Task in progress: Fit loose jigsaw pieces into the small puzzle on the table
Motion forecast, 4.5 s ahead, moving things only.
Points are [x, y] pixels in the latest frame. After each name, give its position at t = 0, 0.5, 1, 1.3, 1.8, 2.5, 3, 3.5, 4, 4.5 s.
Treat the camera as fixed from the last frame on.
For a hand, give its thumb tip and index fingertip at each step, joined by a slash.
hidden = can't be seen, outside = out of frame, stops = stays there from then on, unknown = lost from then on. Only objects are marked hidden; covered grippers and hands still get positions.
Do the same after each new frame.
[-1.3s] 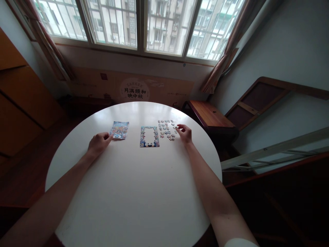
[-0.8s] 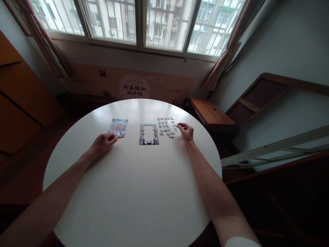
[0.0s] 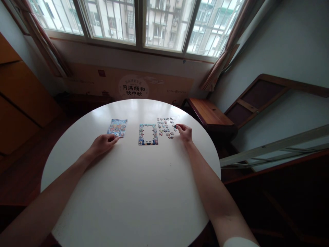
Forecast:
small blue jigsaw piece: [175, 126] [177, 125] [169, 123] [157, 122] [153, 132] [149, 137] [148, 138] stops
left hand: [119, 139]/[110, 144] [119, 140]/[111, 144] [119, 132]/[114, 138] [138, 136]/[140, 134] [140, 145]/[145, 142] [142, 150]/[146, 145] [141, 148]/[145, 144] stops
right hand: [176, 125]/[176, 125] [177, 126]/[176, 124] [169, 123]/[169, 121] [157, 123]/[158, 124] [155, 132]/[154, 132] [151, 138]/[148, 137] stops

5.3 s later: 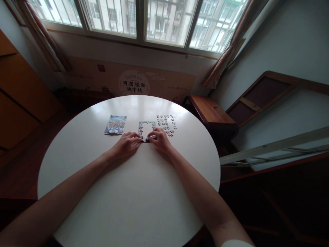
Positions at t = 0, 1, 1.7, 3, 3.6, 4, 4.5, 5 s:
right hand: [149, 137]/[147, 137] [153, 135]/[151, 135] [159, 135]/[157, 134] [179, 128]/[176, 126] [176, 129]/[174, 128] stops

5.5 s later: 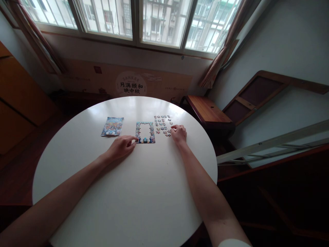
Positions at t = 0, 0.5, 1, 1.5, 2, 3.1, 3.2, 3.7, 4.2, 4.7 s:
right hand: [173, 130]/[171, 128] [173, 130]/[171, 128] [173, 130]/[171, 129] [173, 130]/[171, 128] [173, 130]/[171, 128] [161, 132]/[161, 128] [162, 132]/[161, 129] [165, 132]/[163, 126] [163, 132]/[162, 130] [162, 131]/[164, 131]

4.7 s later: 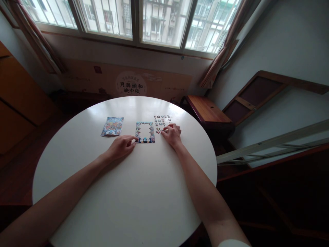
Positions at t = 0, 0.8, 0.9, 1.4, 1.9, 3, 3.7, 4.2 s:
small multicolored jigsaw piece: [162, 130] [163, 130] [163, 128] [149, 133] [148, 135] stops
right hand: [162, 131]/[163, 130] [163, 131]/[164, 130] [162, 129]/[163, 128] [149, 133]/[148, 132] [148, 135]/[147, 134] [150, 135]/[148, 135] stops

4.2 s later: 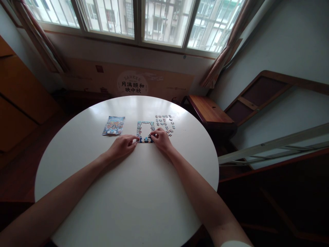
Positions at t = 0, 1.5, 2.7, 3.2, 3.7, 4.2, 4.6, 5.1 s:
right hand: [152, 136]/[150, 135] [158, 133]/[152, 133] [158, 136]/[150, 137] [158, 136]/[150, 137] [158, 136]/[150, 136] [157, 133]/[153, 131] stops

